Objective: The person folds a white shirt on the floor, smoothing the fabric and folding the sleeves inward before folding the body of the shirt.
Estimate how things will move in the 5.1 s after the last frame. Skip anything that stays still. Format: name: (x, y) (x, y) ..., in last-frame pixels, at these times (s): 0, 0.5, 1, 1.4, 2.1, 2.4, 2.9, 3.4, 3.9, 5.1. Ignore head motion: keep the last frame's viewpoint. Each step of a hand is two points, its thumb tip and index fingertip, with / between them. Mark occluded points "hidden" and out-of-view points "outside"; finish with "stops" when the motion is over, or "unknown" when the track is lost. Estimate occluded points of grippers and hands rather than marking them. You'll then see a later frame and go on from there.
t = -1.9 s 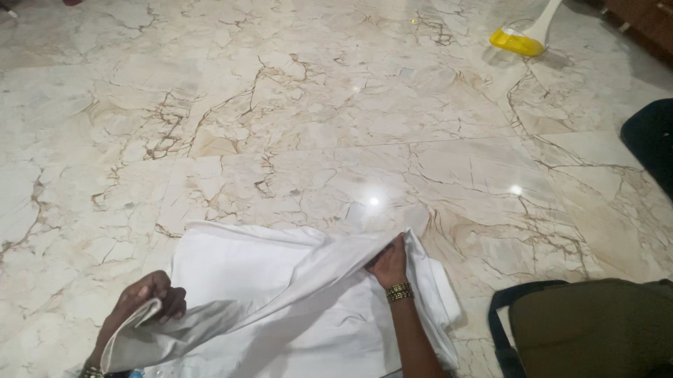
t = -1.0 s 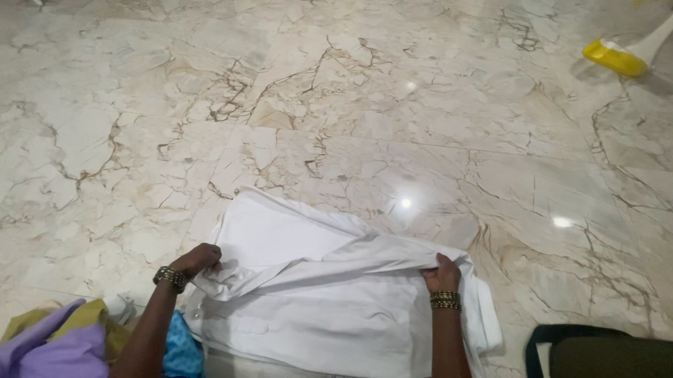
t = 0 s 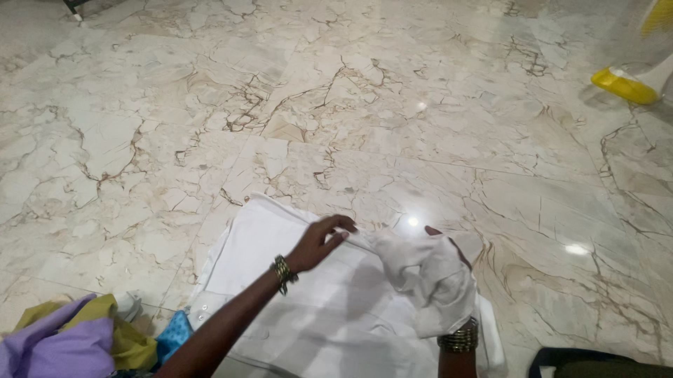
white long-sleeved shirt: (342, 299) (356, 304) (355, 310) (351, 310) (355, 309) (350, 308) (345, 310) (340, 286) (331, 310) (338, 305)
left hand: (343, 238)/(351, 225) (290, 219)/(294, 214) (250, 219)/(253, 216) (236, 244)/(247, 227) (317, 250)/(322, 235) (292, 264)/(298, 244) (279, 252)/(270, 228) (300, 304)/(330, 317) (333, 377)/(329, 368) (252, 259)/(249, 246)
right hand: (393, 284)/(427, 220) (492, 266)/(541, 224) (496, 271)/(518, 235) (481, 303)/(471, 271) (474, 309)/(466, 292) (466, 314)/(456, 303) (463, 301)/(447, 282) (349, 342)/(322, 307) (438, 270)/(466, 263) (443, 267)/(453, 271)

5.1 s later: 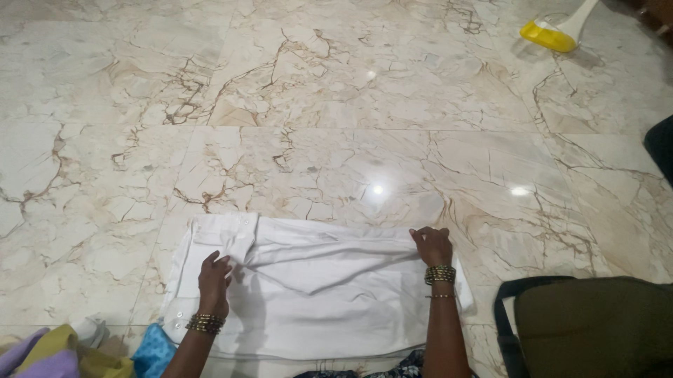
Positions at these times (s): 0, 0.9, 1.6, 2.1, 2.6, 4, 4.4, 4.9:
white long-sleeved shirt: (318, 289) (321, 290) (326, 289) (328, 287) (324, 286) (327, 286) (334, 301) (335, 294)
left hand: (223, 261)/(217, 248) (204, 271)/(204, 257) (216, 219)/(213, 216) (294, 237)/(297, 221) (262, 244)/(250, 224) (229, 310)/(228, 297) (301, 331)/(302, 305) (402, 323)/(397, 292)
right hand: (411, 235)/(420, 236) (419, 240)/(417, 237) (421, 243)/(420, 239) (388, 233)/(385, 218) (348, 254)/(354, 227) (399, 316)/(410, 294) (457, 329)/(468, 317) (483, 326)/(489, 316)

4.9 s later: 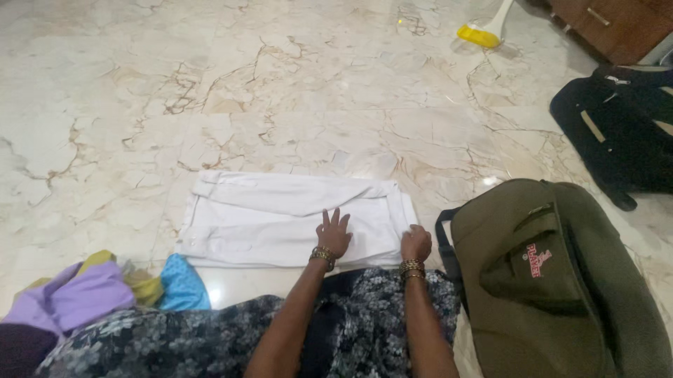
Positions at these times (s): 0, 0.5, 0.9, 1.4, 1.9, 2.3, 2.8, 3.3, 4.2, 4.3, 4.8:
white long-sleeved shirt: (300, 220) (295, 218) (318, 208) (331, 203) (326, 201) (316, 198) (307, 192) (309, 193) (315, 190) (314, 195) (317, 196)
left hand: (351, 235)/(346, 214) (356, 226)/(349, 209) (376, 199)/(364, 188) (308, 202)/(306, 186) (303, 218)/(301, 193) (303, 211)/(293, 191) (307, 214)/(286, 200) (319, 230)/(297, 211) (261, 253)/(245, 258) (264, 258)/(243, 264) (280, 266)/(266, 269)
right hand: (408, 231)/(413, 226) (406, 208)/(417, 199) (388, 207)/(409, 194) (371, 212)/(394, 201) (357, 200)/(385, 194) (349, 186)/(369, 174) (329, 168)/(345, 150) (317, 172)/(328, 156) (349, 257)/(368, 252) (348, 256)/(366, 247) (355, 259)/(360, 241)

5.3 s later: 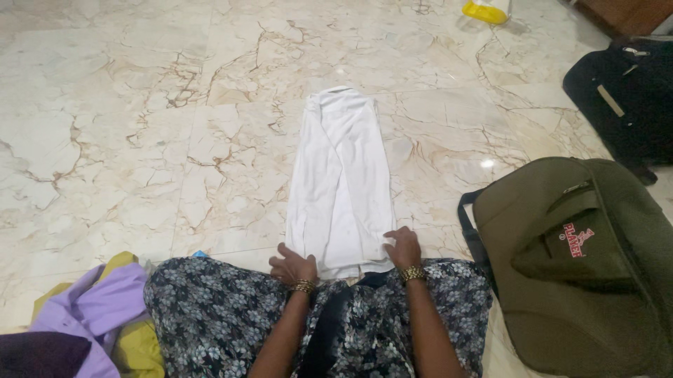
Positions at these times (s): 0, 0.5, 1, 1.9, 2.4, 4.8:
left hand: (310, 258)/(290, 251) (319, 260)/(316, 258) (326, 266)/(324, 264) (325, 264)/(323, 258) (350, 254)/(348, 233) unknown
right hand: (384, 249)/(386, 238) (377, 250)/(372, 247) (373, 248)/(370, 245) (375, 262)/(374, 259) (369, 239)/(370, 225) (362, 124)/(365, 113)

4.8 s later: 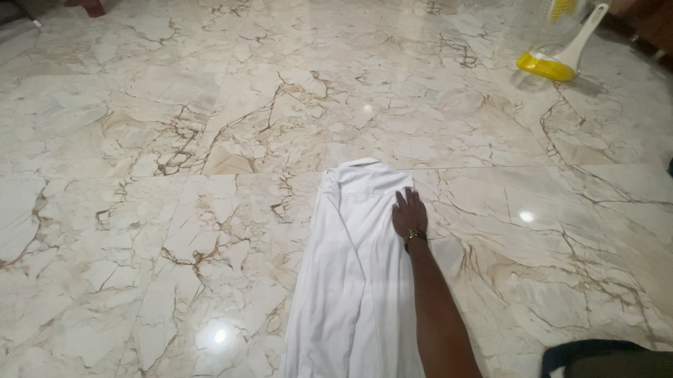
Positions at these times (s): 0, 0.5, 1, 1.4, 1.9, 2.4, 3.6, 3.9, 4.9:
white long-sleeved shirt: (357, 283) (364, 280) (373, 290) (365, 298) (370, 329) (371, 323) (376, 330) (372, 322) (374, 327)
right hand: (394, 206)/(399, 192) (364, 225)/(370, 203) (320, 253)/(329, 230) (422, 345)/(424, 326) outside outside outside outside outside

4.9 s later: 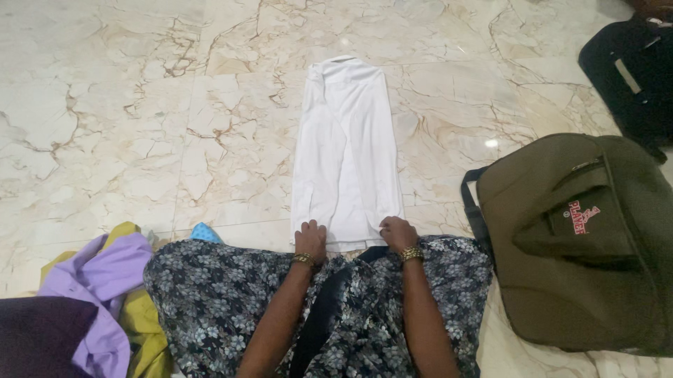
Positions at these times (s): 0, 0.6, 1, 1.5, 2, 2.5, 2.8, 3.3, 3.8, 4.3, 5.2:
left hand: (322, 242)/(321, 232) (338, 238)/(342, 222) (382, 216)/(376, 204) (383, 216)/(382, 212) (330, 243)/(330, 233) (331, 234)/(330, 230) (336, 222)/(329, 201) (341, 222)/(332, 199) (371, 247)/(367, 217) (380, 251)/(378, 219) (375, 248)/(386, 236)
right hand: (383, 230)/(383, 225) (405, 210)/(401, 204) (410, 210)/(402, 204) (391, 212)/(395, 205) (381, 227)/(382, 221) (368, 227)/(375, 224) (357, 224)/(363, 200) (353, 222)/(363, 197) (370, 200)/(384, 183) (377, 192)/(391, 179) (376, 159)/(391, 143)

